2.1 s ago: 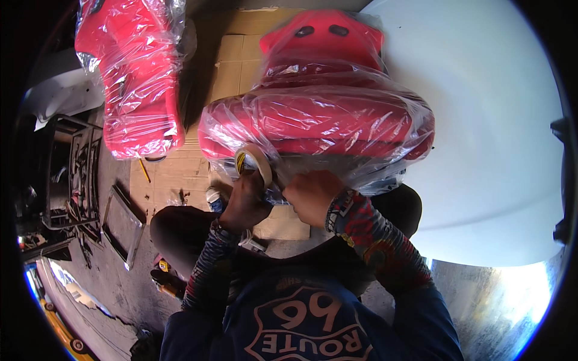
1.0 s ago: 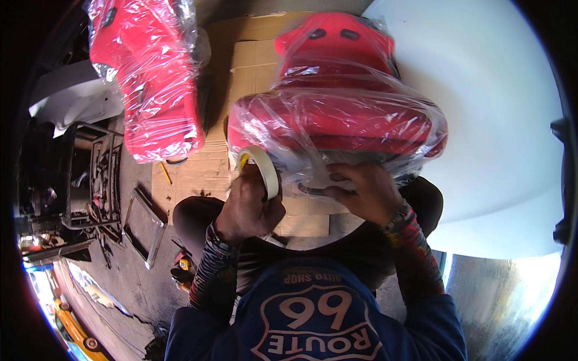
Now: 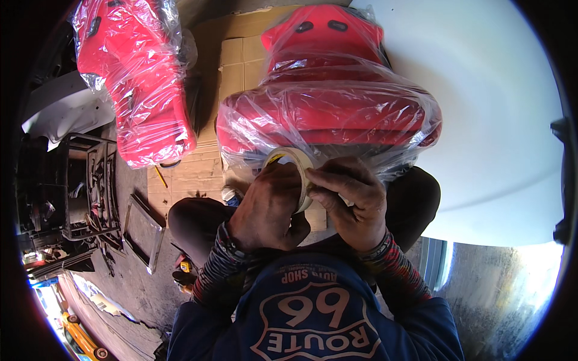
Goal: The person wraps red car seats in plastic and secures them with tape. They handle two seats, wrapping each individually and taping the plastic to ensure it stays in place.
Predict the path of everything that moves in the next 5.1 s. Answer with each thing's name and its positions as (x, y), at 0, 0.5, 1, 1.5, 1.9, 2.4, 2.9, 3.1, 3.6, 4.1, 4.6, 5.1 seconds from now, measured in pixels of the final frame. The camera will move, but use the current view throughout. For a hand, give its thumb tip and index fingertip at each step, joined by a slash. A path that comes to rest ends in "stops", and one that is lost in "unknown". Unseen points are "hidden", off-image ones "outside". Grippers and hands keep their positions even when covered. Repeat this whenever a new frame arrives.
roll of masking tape: (289, 171) (319, 194) (342, 183) (372, 208) (383, 219) (335, 200) (219, 211) (187, 206) (226, 157) (245, 167) (245, 168) (237, 167)
left hand: (296, 218)/(298, 199) (304, 228)/(303, 214) (360, 241)/(329, 221) (366, 262)/(362, 227) (370, 254)/(359, 226) (322, 226)/(318, 210) (210, 226)/(210, 210) (184, 218)/(181, 206) (234, 154)/(228, 156) (250, 151)/(250, 153) (255, 142)/(258, 143) (242, 151)/(245, 152)
right hand: (314, 194)/(315, 179) (347, 187)/(353, 179) (507, 196)/(496, 190) (418, 174)/(402, 165) (491, 185)/(484, 183) (427, 135)/(423, 140) (415, 141)/(413, 141) (425, 143)/(423, 143) (430, 140)/(428, 139) (454, 143)/(451, 143) (450, 147)/(451, 145) (443, 151)/(446, 149)

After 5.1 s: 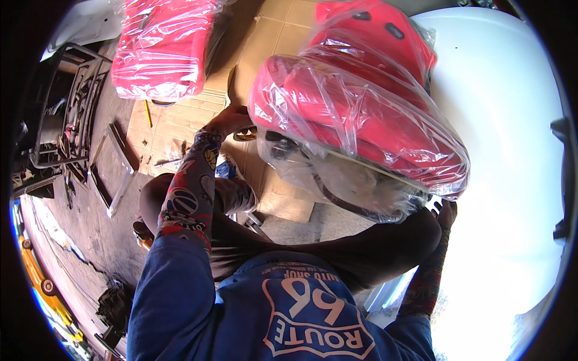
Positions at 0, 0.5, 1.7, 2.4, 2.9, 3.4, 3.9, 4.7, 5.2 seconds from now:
roll of masking tape: (245, 134) (256, 143) (363, 169) (351, 229) (346, 245) (340, 218) (338, 226) (239, 169) hidden
left hand: (258, 119)/(259, 120) (268, 121)/(267, 125) (351, 209)/(348, 135) (348, 251)/(343, 234) (346, 238)/(345, 250) (349, 205)/(347, 195) (348, 206)/(348, 202) (226, 146)/(231, 138) (268, 73)/(265, 79)
right hand: (445, 195)/(447, 194) (446, 196)/(446, 197) (365, 207)/(395, 151) (474, 170)/(472, 168) (384, 92)/(386, 91) (412, 91)/(422, 74) (359, 212)/(358, 198) (410, 215)/(444, 190) (464, 146)/(455, 142)

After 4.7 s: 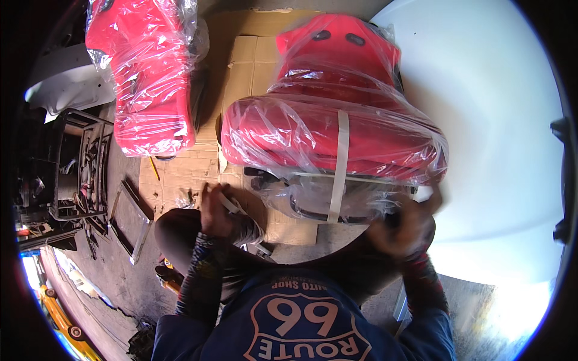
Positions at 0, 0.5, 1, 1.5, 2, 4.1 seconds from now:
roll of masking tape: (231, 204) hidden hidden hidden hidden (174, 141)
red car seat wrapped in plastic: (335, 113) (323, 121) (313, 130) (305, 160) (342, 146) (251, 42)
left hand: (215, 186)/(221, 179) (238, 117)/(239, 122) (232, 123)/(231, 123) (220, 155)/(217, 154) (210, 156)/(210, 153) (203, 143)/(192, 140)
right hand: (373, 211)/(398, 177) (436, 127)/(429, 127) (432, 151)/(427, 150) (400, 254)/(402, 242) (436, 133)/(433, 133) (325, 22)/(334, 22)

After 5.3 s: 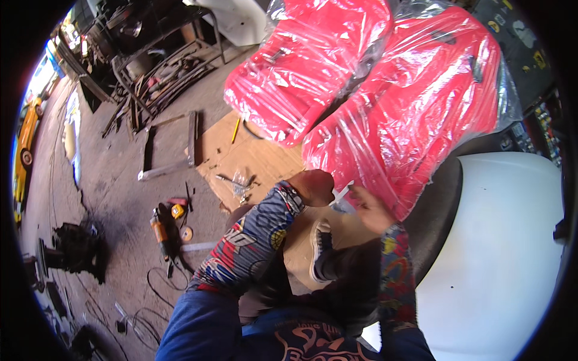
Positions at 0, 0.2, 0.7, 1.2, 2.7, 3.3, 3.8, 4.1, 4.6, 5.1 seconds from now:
roll of masking tape: (303, 173) (305, 183) (223, 173) (123, 261) (160, 248) (154, 247) (147, 242) (142, 242) (133, 251) (134, 251)
left hand: (328, 198)/(322, 194) (300, 193)/(294, 191) (225, 183)/(228, 178) (107, 280)/(118, 269) (168, 252)/(172, 252) (160, 260)/(163, 244) (152, 250)/(149, 239) (149, 254)/(149, 250) (124, 258)/(125, 249) (133, 266)/(130, 254)
right hand: (349, 207)/(349, 187) (307, 199)/(298, 186) (231, 207)/(231, 192) (210, 214)/(216, 204) (282, 207)/(281, 197) (238, 190)/(246, 186) (243, 194)/(252, 184) (235, 193)/(242, 184) stops

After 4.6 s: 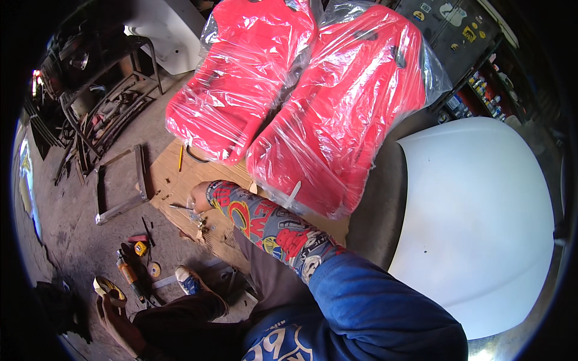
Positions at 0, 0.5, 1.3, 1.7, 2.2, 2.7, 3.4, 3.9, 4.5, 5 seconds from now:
roll of masking tape: (109, 291) (110, 290) (108, 294) (110, 291) (118, 258) (131, 250) (138, 227) (124, 236) (129, 272) (136, 263)
left hand: (103, 299)/(101, 290) (113, 305)/(107, 294) (109, 310)/(104, 296) (109, 307)/(105, 294) (127, 278)/(120, 265) (146, 263)/(141, 252) (137, 215)/(139, 214) (109, 222)/(113, 222) (124, 260)/(126, 261) (133, 254)/(133, 255)
right hand: (197, 214)/(200, 203) (196, 215)/(198, 203) (197, 214)/(203, 207) (203, 208)/(206, 198) (170, 198)/(167, 193) (141, 252)/(137, 244) (155, 184)/(159, 183) (211, 164)/(213, 165) (302, 104)/(300, 108) (294, 116)/(297, 120)

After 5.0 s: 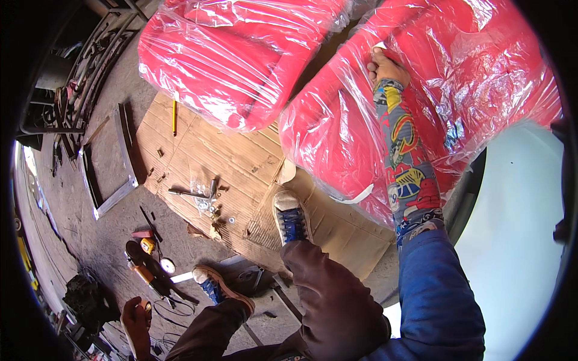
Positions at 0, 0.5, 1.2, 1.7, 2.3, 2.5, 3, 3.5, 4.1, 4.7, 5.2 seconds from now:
roll of masking tape: (146, 314) (147, 317) (147, 318) (140, 309) (159, 321) (169, 318) (181, 292) (147, 301) (140, 306) (144, 306) (144, 312)
left hand: (140, 307)/(140, 301) (140, 307)/(140, 302) (144, 312)/(140, 303) (137, 314)/(125, 296) (161, 324)/(158, 317) (174, 317)/(169, 312) (171, 291)/(164, 271) (161, 295)/(151, 280) (150, 313)/(148, 304) (149, 314)/(146, 305) (152, 319)/(149, 310)
right hand: (373, 49)/(376, 56) (383, 54)/(400, 69) (367, 33)/(377, 46) (329, 138)/(337, 132) (334, 360)/(329, 320) outside (197, 315)/(195, 290) (191, 309)/(177, 280) (176, 296)/(166, 270) (179, 283)/(168, 251) (191, 270)/(180, 238)

